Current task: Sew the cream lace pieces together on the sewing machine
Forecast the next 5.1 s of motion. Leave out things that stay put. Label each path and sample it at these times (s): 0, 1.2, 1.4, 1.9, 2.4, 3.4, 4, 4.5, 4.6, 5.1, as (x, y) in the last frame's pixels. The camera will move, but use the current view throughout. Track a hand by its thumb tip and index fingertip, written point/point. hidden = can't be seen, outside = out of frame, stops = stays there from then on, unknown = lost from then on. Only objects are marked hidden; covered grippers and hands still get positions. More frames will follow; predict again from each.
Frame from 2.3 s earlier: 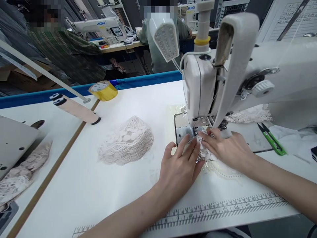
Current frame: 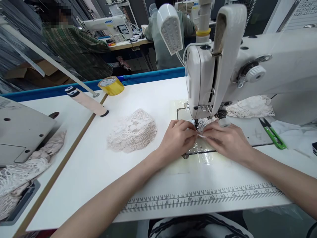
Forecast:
cream lace piece: (202, 128) (201, 127) (201, 127) (199, 128) (199, 128) (198, 128) (200, 130) (205, 142) (206, 140) (189, 132)
left hand: (196, 135)/(199, 136) (198, 141)/(197, 136) (198, 140)/(197, 135) (196, 138)/(197, 133) (196, 136)/(196, 131) (196, 135)/(196, 128) (199, 139)/(199, 134) (199, 148)/(197, 141) (193, 147)/(198, 140) (193, 138)/(193, 129)
right hand: (206, 136)/(202, 135) (204, 139)/(200, 136) (203, 140)/(199, 135) (204, 138)/(200, 133) (204, 136)/(201, 129) (204, 135)/(200, 125) (208, 130)/(203, 126) (219, 127)/(211, 130) (218, 129)/(210, 133) (217, 138)/(200, 140)

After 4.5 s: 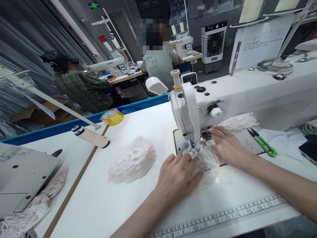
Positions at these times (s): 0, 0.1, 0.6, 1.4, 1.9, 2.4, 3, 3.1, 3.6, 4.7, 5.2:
cream lace piece: (203, 159) (203, 157) (187, 152) (184, 148) (185, 149) (194, 150) (185, 149) (186, 149) (185, 149) (184, 147) (183, 146)
left hand: (197, 167)/(195, 160) (192, 166)/(196, 159) (191, 158)/(190, 148) (199, 167)/(198, 156) (193, 163)/(195, 162) (197, 151)/(195, 146) (194, 167)/(199, 159) (194, 168)/(198, 159) (193, 166)/(198, 157) (193, 163)/(197, 155) (194, 163)/(196, 154)
right hand: (214, 142)/(207, 146) (212, 145)/(207, 149) (213, 154)/(198, 158) (213, 153)/(199, 155) (203, 155)/(196, 156) (198, 145)/(200, 143) (203, 160)/(199, 161) (203, 160)/(199, 161) (202, 161)/(199, 160) (201, 159)/(198, 156) (202, 155)/(197, 151)

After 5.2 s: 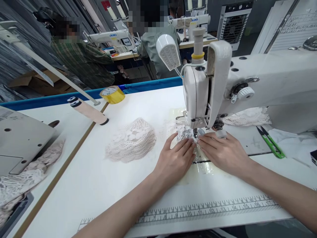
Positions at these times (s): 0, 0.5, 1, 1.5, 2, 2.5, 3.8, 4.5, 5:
cream lace piece: (185, 135) (185, 133) (180, 127) (176, 127) (193, 174) (142, 163) (141, 137) (133, 139) (133, 139)
left hand: (195, 153)/(198, 145) (195, 152)/(198, 144) (194, 148)/(196, 140) (184, 142)/(185, 136) (177, 178)/(176, 184) (90, 173)/(100, 175) (114, 138)/(120, 130) (217, 170)/(222, 164) (212, 163)/(213, 159)
right hand: (204, 147)/(199, 142) (203, 145)/(199, 140) (203, 144)/(200, 136) (208, 140)/(205, 138) (189, 183)/(185, 173) (125, 169)/(137, 170) (177, 150)/(175, 150) (238, 117)/(236, 119) (244, 115)/(236, 114)

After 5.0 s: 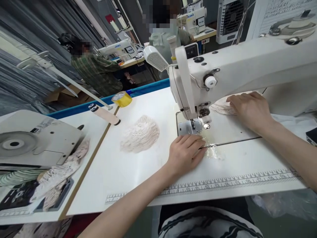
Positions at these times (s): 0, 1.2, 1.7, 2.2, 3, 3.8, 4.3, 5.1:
cream lace piece: (224, 105) hidden hidden (240, 101) (197, 168) (177, 172) (193, 162) (189, 160)
left hand: (205, 148)/(206, 145) (208, 150)/(204, 144) (209, 151)/(205, 146) (208, 155)/(207, 148) (197, 148)/(197, 146) (195, 166)/(192, 156) (196, 149)/(191, 143) (188, 145)/(190, 144)

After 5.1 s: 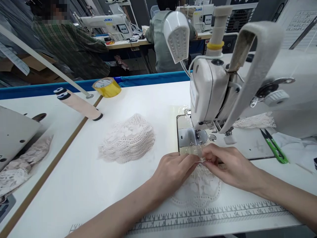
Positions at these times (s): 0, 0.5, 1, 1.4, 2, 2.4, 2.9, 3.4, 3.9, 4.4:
cream lace piece: (198, 183) (200, 185) (199, 188) (201, 187) (203, 186) (205, 191) (203, 174) (208, 165) (205, 161) (207, 162)
left hand: (196, 162)/(198, 162) (196, 163)/(199, 163) (197, 165)/(199, 164) (200, 167)/(196, 169) (194, 167)/(201, 168) (199, 176)/(207, 177) (199, 162)/(197, 148) (202, 164)/(204, 153) (202, 160)/(204, 148) (203, 161)/(204, 148)
right hand: (207, 163)/(202, 161) (208, 164)/(205, 163) (208, 165)/(202, 165) (211, 167)/(203, 168) (214, 178)/(209, 178) (220, 194)/(214, 191) (204, 148)/(203, 151) (210, 138)/(214, 138) (208, 146)/(205, 138) (208, 146)/(205, 139)

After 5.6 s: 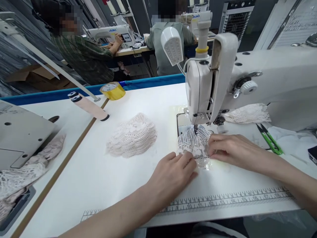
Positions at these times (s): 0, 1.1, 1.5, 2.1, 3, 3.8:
cream lace piece: (194, 143) (200, 135) (201, 138) (197, 140) (195, 132) (195, 133)
left hand: (195, 170)/(191, 168) (197, 142)/(190, 150) (202, 151)/(191, 161) (197, 158)/(204, 152) (195, 143)/(201, 137) (194, 142)/(199, 141)
right hand: (212, 156)/(214, 159) (210, 134)/(217, 145) (208, 145)/(205, 147) (210, 150)/(205, 155) (205, 137)/(200, 138) (204, 139)/(200, 140)

